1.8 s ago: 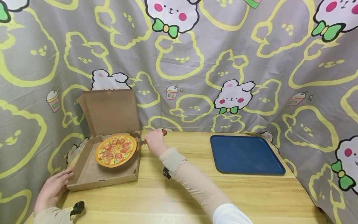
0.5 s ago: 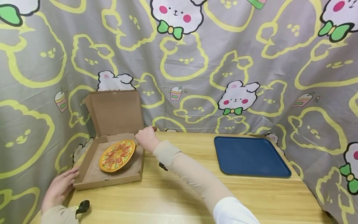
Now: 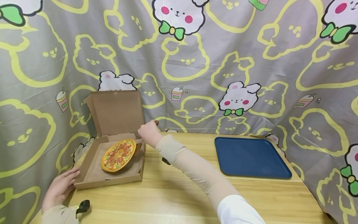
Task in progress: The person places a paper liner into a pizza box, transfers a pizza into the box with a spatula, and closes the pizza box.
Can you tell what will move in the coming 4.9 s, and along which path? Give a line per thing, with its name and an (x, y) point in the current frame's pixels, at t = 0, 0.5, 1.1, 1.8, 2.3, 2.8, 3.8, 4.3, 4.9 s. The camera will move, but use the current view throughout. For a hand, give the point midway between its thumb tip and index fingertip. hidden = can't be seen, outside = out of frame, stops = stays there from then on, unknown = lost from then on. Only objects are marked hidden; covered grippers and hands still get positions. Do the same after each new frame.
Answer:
metal spatula with wooden handle: (140, 144) (152, 142) (159, 140) (167, 137) (171, 141) (175, 146) (212, 149) (236, 151) (254, 155)
right hand: (144, 135) (157, 132) (166, 130) (176, 131) (183, 137) (187, 144) (227, 151) (251, 155) (271, 162)

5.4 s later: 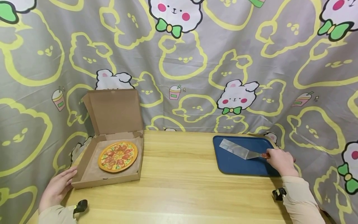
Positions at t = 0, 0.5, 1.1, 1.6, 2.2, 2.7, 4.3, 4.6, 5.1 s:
right hand: (271, 161) (267, 158) (248, 154) (220, 149) (188, 137) (160, 124) (138, 110) (138, 112) (136, 115)

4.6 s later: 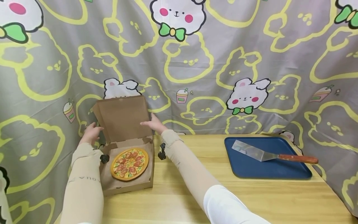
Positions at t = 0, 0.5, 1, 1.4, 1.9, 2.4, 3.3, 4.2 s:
cardboard pizza box: (126, 146) (126, 146) (125, 147) (124, 148) (122, 147) (126, 142) (126, 151) (126, 161)
left hand: (96, 125) (101, 126) (99, 124) (91, 125) (88, 124) (88, 122) (94, 137) (92, 172)
right hand: (146, 118) (144, 121) (144, 118) (144, 117) (148, 115) (149, 110) (148, 127) (153, 153)

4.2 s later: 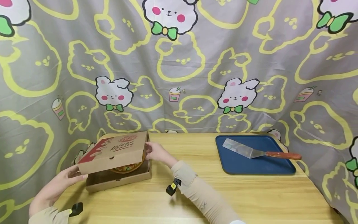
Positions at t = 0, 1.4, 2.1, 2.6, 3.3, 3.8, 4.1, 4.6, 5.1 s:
left hand: (83, 170) (90, 171) unknown
right hand: (145, 151) (147, 162) (147, 168) (145, 170) (145, 169) (145, 169) (145, 168) (147, 165) (149, 161)

